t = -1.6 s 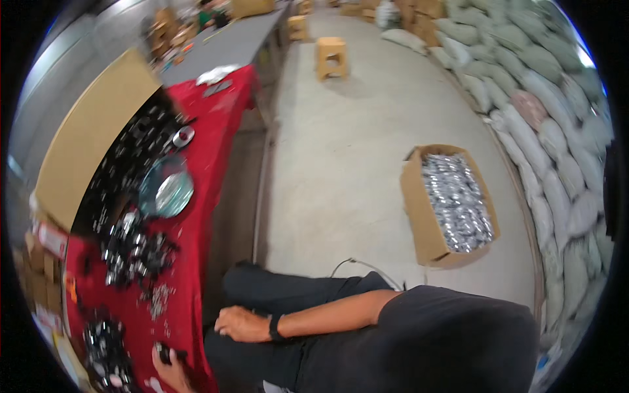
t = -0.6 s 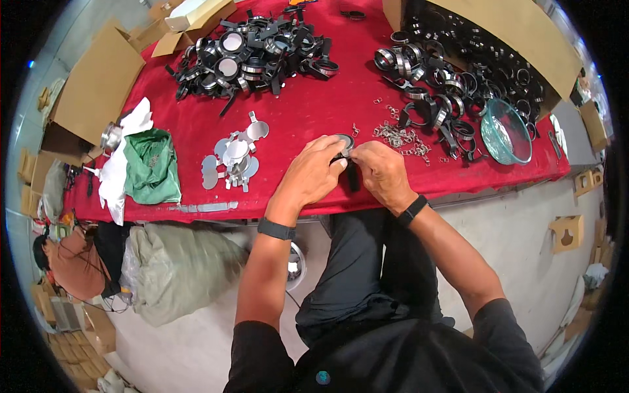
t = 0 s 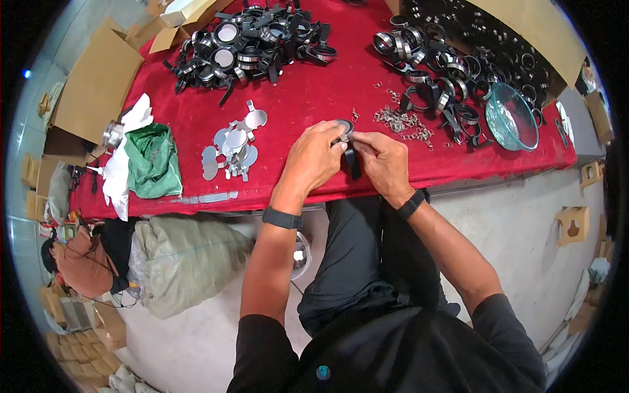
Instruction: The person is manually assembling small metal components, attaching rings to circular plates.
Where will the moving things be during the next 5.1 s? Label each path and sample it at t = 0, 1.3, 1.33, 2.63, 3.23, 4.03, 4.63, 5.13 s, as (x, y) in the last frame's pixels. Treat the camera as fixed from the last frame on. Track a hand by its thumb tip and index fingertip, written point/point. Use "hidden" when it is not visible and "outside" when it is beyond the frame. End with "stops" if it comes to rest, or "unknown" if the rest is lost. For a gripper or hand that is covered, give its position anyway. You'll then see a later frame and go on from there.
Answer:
left hand: (340, 143)/(344, 125) (332, 141)/(338, 125) (332, 141)/(338, 125) (332, 144)/(336, 127) stops
right hand: (359, 144)/(354, 137) (464, 151)/(464, 145) (463, 150)/(462, 144) (413, 131)/(413, 126) (349, 135)/(344, 136) (347, 136)/(345, 138) (344, 138)/(344, 141) (346, 142)/(341, 145)

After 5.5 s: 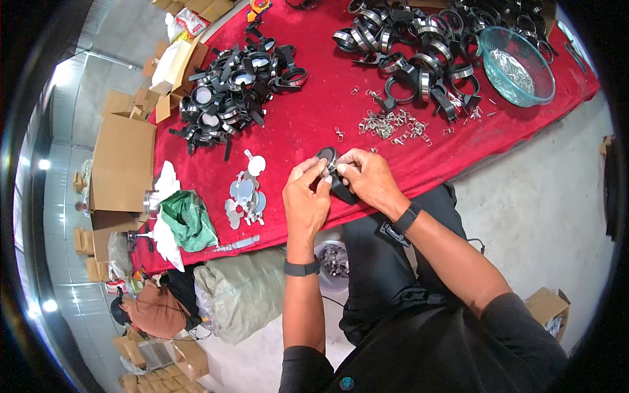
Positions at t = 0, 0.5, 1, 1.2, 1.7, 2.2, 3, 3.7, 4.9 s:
metal ring with black handle and round lid: (330, 165) (330, 163) (329, 161) (328, 159) (335, 160) (336, 159) (339, 160) (344, 156) (337, 161)
black plastic handle piece: (444, 103) (444, 103) (444, 103) (444, 103) (444, 103) (444, 103) (441, 101) (346, 157) (412, 118)
left hand: (323, 180)/(323, 160) (324, 178)/(323, 159) (324, 178)/(324, 160) (324, 175)/(323, 157) (330, 169)/(326, 153) (330, 169)/(326, 153) (351, 184)/(329, 153) (352, 169)/(334, 152) (352, 184)/(327, 153)
right hand: (340, 167)/(339, 170) (339, 170)/(339, 169) (336, 187)/(333, 171) (337, 189)/(332, 168) (474, 107)/(478, 91) (469, 103)/(470, 95) (441, 113)/(445, 100) (352, 167)/(358, 151) (415, 117)/(413, 127)

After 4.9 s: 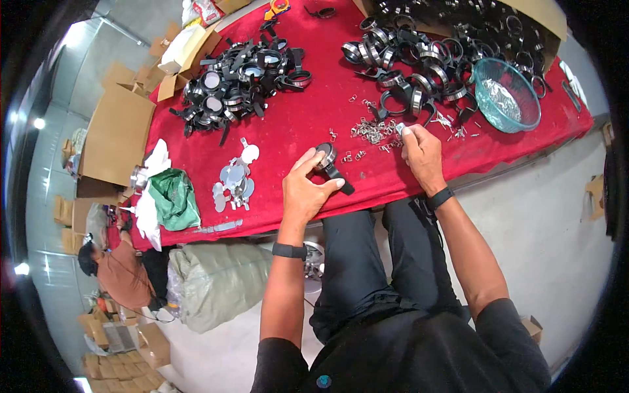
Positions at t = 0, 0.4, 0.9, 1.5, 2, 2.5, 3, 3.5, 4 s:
metal ring with black handle and round lid: (327, 160) (303, 133) (229, 93) stops
metal ring with black handle: (391, 103) (391, 103) (391, 103) (391, 103) (388, 97) (314, 153) (326, 148) (324, 155) (323, 156)
round metal plate with tab: hidden hidden hidden hidden hidden (247, 155) (248, 149) (255, 153) (284, 179)
black plastic handle piece: (402, 130) (400, 131) (398, 134) (435, 120) (428, 121) (440, 133) stops
left hand: (339, 183)/(320, 152) (317, 161)/(297, 125) (287, 144)/(264, 125) (370, 119)/(373, 102) (396, 120)/(397, 112) (314, 168)/(325, 171) (261, 166)/(248, 156) (261, 159)/(256, 149) (287, 185)/(285, 158)
right hand: (405, 130)/(402, 139) (403, 133)/(403, 138) (400, 135)/(399, 139) (440, 124)/(435, 123) (429, 130)/(432, 118) (377, 149)/(381, 140) (336, 166)/(346, 158) (333, 176)/(340, 169) (326, 185)/(332, 153)

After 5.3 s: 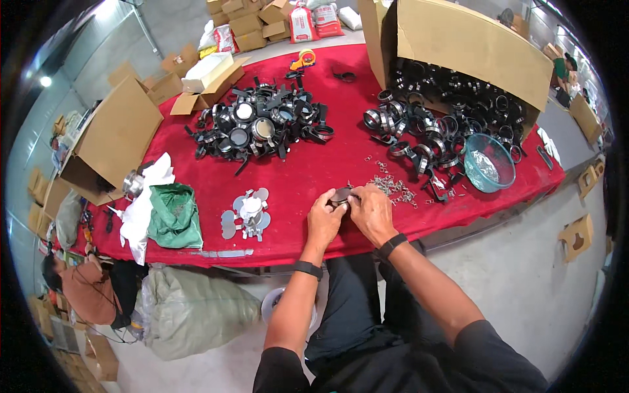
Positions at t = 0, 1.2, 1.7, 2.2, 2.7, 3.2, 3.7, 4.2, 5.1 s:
left hand: (344, 207)/(333, 191) (345, 207)/(338, 193) (330, 215)/(323, 198) (343, 222)/(332, 197) (344, 223)/(332, 197) (345, 224)/(333, 196) (346, 222)/(333, 196) (346, 222)/(334, 195) (336, 208)/(334, 194)
right hand: (352, 198)/(353, 194) (355, 187)/(362, 193) (338, 193)/(344, 198) (383, 200)/(382, 195) (378, 200)/(378, 198) (369, 195)/(368, 197) (360, 218)/(364, 215) (362, 216)/(356, 207) (350, 207)/(344, 204)

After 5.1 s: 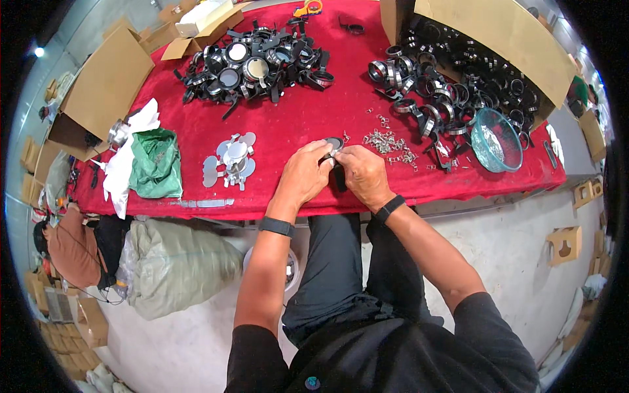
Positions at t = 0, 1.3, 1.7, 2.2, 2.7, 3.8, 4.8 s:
right hand: (344, 160)/(338, 156) (438, 171)/(438, 166) (466, 171)/(466, 167) (462, 169)/(464, 169) (465, 171)/(467, 170) (340, 163)/(332, 158) (336, 159)/(330, 158)

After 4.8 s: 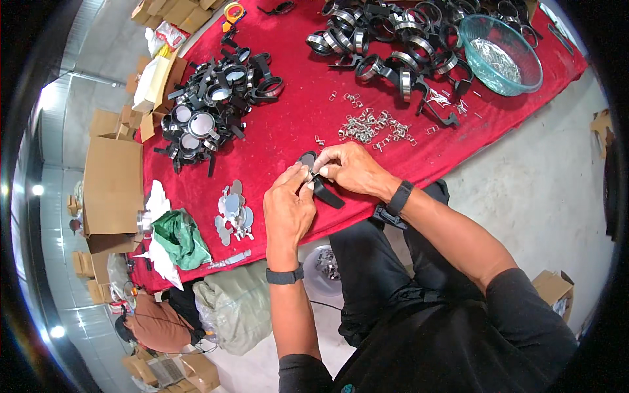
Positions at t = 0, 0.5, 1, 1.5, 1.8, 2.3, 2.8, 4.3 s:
right hand: (322, 169)/(317, 171) (321, 172)/(316, 172) (320, 171)/(314, 171) (318, 171)/(313, 167) (320, 172)/(320, 167) (321, 173)/(322, 171) (324, 173)/(324, 171) (355, 179)/(347, 158)

